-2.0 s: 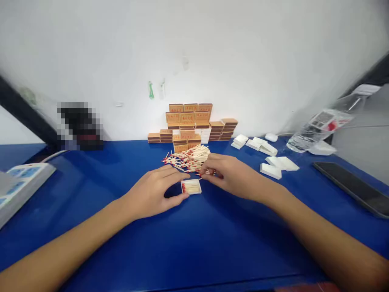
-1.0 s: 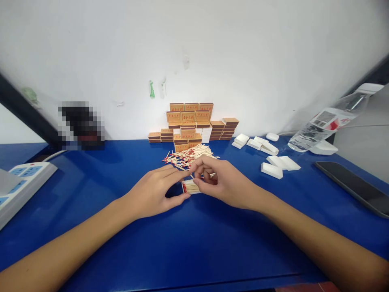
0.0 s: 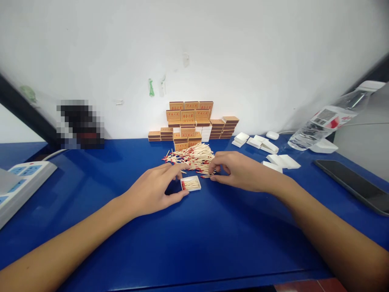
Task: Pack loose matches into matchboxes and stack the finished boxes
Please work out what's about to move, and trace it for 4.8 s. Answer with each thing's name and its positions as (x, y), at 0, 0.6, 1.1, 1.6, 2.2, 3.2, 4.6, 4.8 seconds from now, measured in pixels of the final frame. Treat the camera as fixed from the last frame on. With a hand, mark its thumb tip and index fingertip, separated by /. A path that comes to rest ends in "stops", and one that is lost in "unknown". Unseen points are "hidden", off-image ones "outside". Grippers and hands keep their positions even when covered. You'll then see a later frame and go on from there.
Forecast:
right hand: (213, 176)/(212, 178) (200, 183)/(200, 185) (203, 175)/(206, 179) (202, 177)/(201, 181) (204, 172)/(205, 175) (210, 176)/(213, 177) (214, 177)/(217, 179) (216, 176)/(218, 177)

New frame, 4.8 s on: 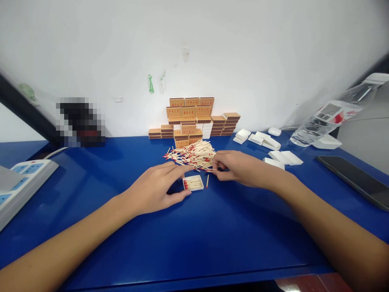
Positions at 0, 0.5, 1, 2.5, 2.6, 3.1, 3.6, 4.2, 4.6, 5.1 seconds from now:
red-tipped wooden match: (208, 182) (206, 179) (204, 177) (197, 181) (197, 181) (198, 182) hidden hidden hidden hidden
left hand: (189, 190)/(195, 170) (189, 192)/(196, 167) (188, 192)/(192, 177) (192, 191)/(196, 190) (192, 193)/(199, 188) (192, 192)/(199, 187) (193, 192)/(196, 190) (189, 191)/(195, 174) stops
right hand: (217, 173)/(219, 174) (198, 180)/(200, 182) (206, 185)/(211, 181) (202, 177)/(207, 181) (203, 177)/(208, 181) (203, 179)/(209, 181) (203, 179)/(205, 183) (214, 177)/(215, 181) (203, 176)/(206, 179) (205, 170)/(212, 174)

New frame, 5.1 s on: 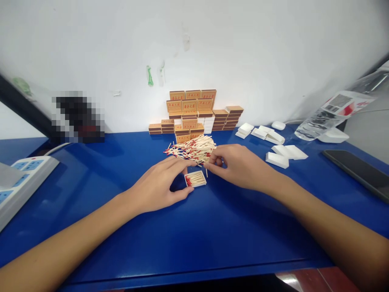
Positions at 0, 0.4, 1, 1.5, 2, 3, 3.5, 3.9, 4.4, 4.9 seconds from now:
left hand: (191, 187)/(197, 167) (190, 185)/(196, 167) (190, 185)/(197, 165) (187, 184)/(193, 161) (188, 185)/(195, 164) (190, 186)/(193, 182) (192, 188)/(193, 186) (192, 185)/(192, 186) (193, 188)/(191, 179) (197, 195)/(203, 186)
right hand: (207, 165)/(213, 169) (209, 165)/(215, 170) (201, 165)/(204, 168) (205, 168)/(210, 171) (207, 169)/(213, 172) (213, 163)/(217, 166) (208, 164)/(207, 168) (205, 163)/(206, 167) (201, 171)/(202, 173) (209, 178)/(210, 178)

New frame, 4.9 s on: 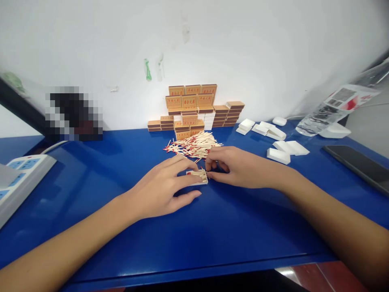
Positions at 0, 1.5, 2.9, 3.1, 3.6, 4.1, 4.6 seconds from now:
left hand: (199, 192)/(205, 183) (196, 185)/(202, 183) (196, 187)/(190, 177) (197, 187)/(190, 177) (196, 188)/(192, 180) (197, 190)/(192, 180) (192, 180)/(192, 179)
right hand: (211, 175)/(211, 175) (203, 166)/(207, 171) (199, 177)/(199, 180) (200, 178)/(200, 180) (195, 184)/(196, 183) (196, 180)/(197, 181) (201, 181)/(201, 183)

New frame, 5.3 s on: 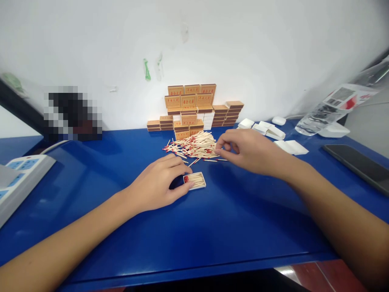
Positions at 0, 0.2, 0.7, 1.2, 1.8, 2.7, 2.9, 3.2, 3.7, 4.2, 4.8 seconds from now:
orange matchbox sleeve: (235, 105) (235, 105) (235, 105) (235, 105) (235, 105) (235, 105) (235, 105) (235, 105) (235, 105) (232, 102) (221, 116)
red-tipped wooden match: (211, 161) (210, 161) (195, 180) hidden hidden hidden hidden hidden hidden hidden hidden
red-tipped wooden match: (221, 160) (221, 160) (221, 160) (221, 160) (221, 160) (221, 160) (222, 159) (202, 172) (195, 174) hidden hidden
left hand: (194, 183)/(194, 177) (197, 194)/(192, 178) (195, 189)/(185, 181) (194, 188)/(189, 179) (195, 188)/(191, 176) (194, 187)/(189, 175) (195, 189)/(188, 176) (195, 189)/(187, 176) (195, 189)/(187, 176) (194, 188)/(186, 175) (187, 166)/(180, 137)
right hand: (219, 152)/(220, 156) (216, 160)/(217, 161) (199, 181)/(202, 185) (233, 147)/(236, 149) (244, 126)/(250, 121) (234, 136)/(237, 139) (225, 162)/(229, 163) (208, 169)/(214, 173) (204, 174)/(207, 179) (231, 102)/(234, 111) (222, 107)/(231, 120)

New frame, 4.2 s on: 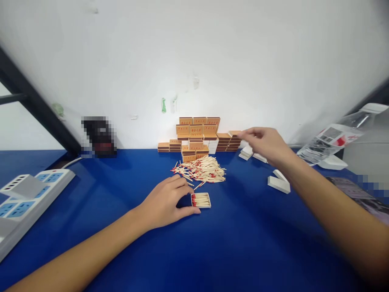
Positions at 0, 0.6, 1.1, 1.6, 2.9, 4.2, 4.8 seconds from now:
white matchbox inner tray: (201, 200) (202, 200) (202, 200) (210, 184) (208, 179) (211, 174) (202, 178)
orange matchbox sleeve: (236, 134) (226, 146) (190, 178) (190, 180) (190, 178) (192, 174) (200, 179)
left hand: (201, 213)/(194, 198) (196, 192)/(192, 165) (190, 189)/(189, 172) (190, 188)/(188, 174) (190, 187)/(187, 172) (192, 179)/(189, 166) (199, 183)/(195, 170)
right hand: (234, 136)/(238, 142) (227, 141)/(234, 152) (205, 213)/(204, 193) (213, 192)/(210, 181) (209, 185)/(209, 177) (208, 176)/(205, 170) (215, 176)/(205, 163)

